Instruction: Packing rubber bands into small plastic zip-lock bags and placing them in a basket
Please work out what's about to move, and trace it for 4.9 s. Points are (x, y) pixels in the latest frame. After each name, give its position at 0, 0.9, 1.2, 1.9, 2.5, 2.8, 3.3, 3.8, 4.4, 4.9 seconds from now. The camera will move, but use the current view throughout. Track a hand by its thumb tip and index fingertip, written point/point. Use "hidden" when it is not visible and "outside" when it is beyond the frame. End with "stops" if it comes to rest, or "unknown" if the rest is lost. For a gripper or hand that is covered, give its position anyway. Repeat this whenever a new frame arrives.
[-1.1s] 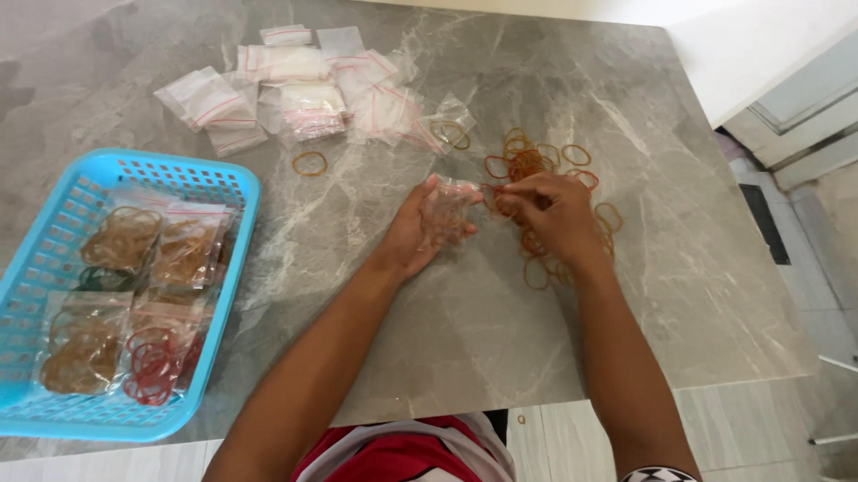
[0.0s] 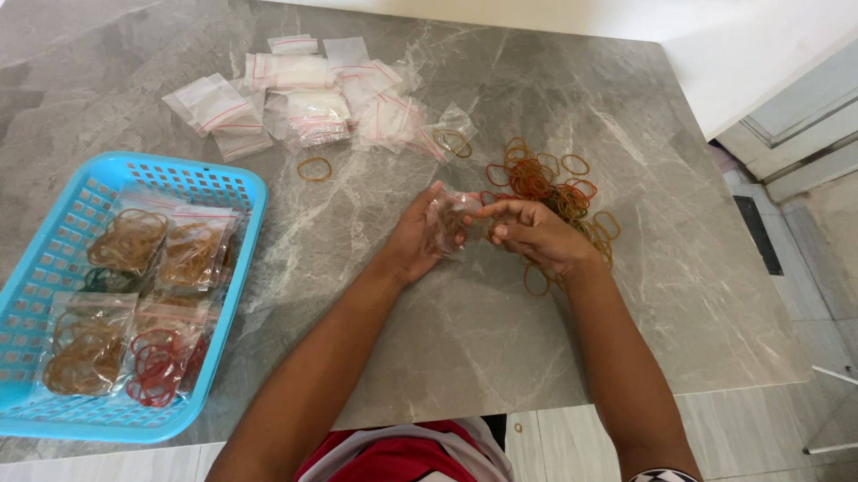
small clear zip-lock bag with rubber bands: (452, 222) (456, 227) (457, 227) (457, 227) (449, 222) (450, 223) (463, 228) (467, 233) (477, 239) (476, 238)
yellow-brown rubber band: hidden hidden hidden hidden (506, 189) (520, 175) (501, 193) (487, 202) hidden hidden
left hand: (439, 181)/(476, 200) (437, 187)/(479, 206) (440, 189)/(481, 207) (437, 186)/(480, 204) (418, 181)/(475, 197) (425, 184)/(478, 197) (467, 199)/(480, 216) (482, 209)/(493, 221) (482, 227)/(489, 234) (487, 221)/(494, 225)
right hand: (493, 230)/(480, 214) (481, 247)/(480, 249) (478, 248)/(476, 247) (476, 247)/(477, 246) (495, 198)/(496, 196) (511, 186)/(508, 184) (496, 195)/(496, 190) (478, 224)/(468, 221) (464, 264)/(466, 266) (480, 246)/(473, 244)

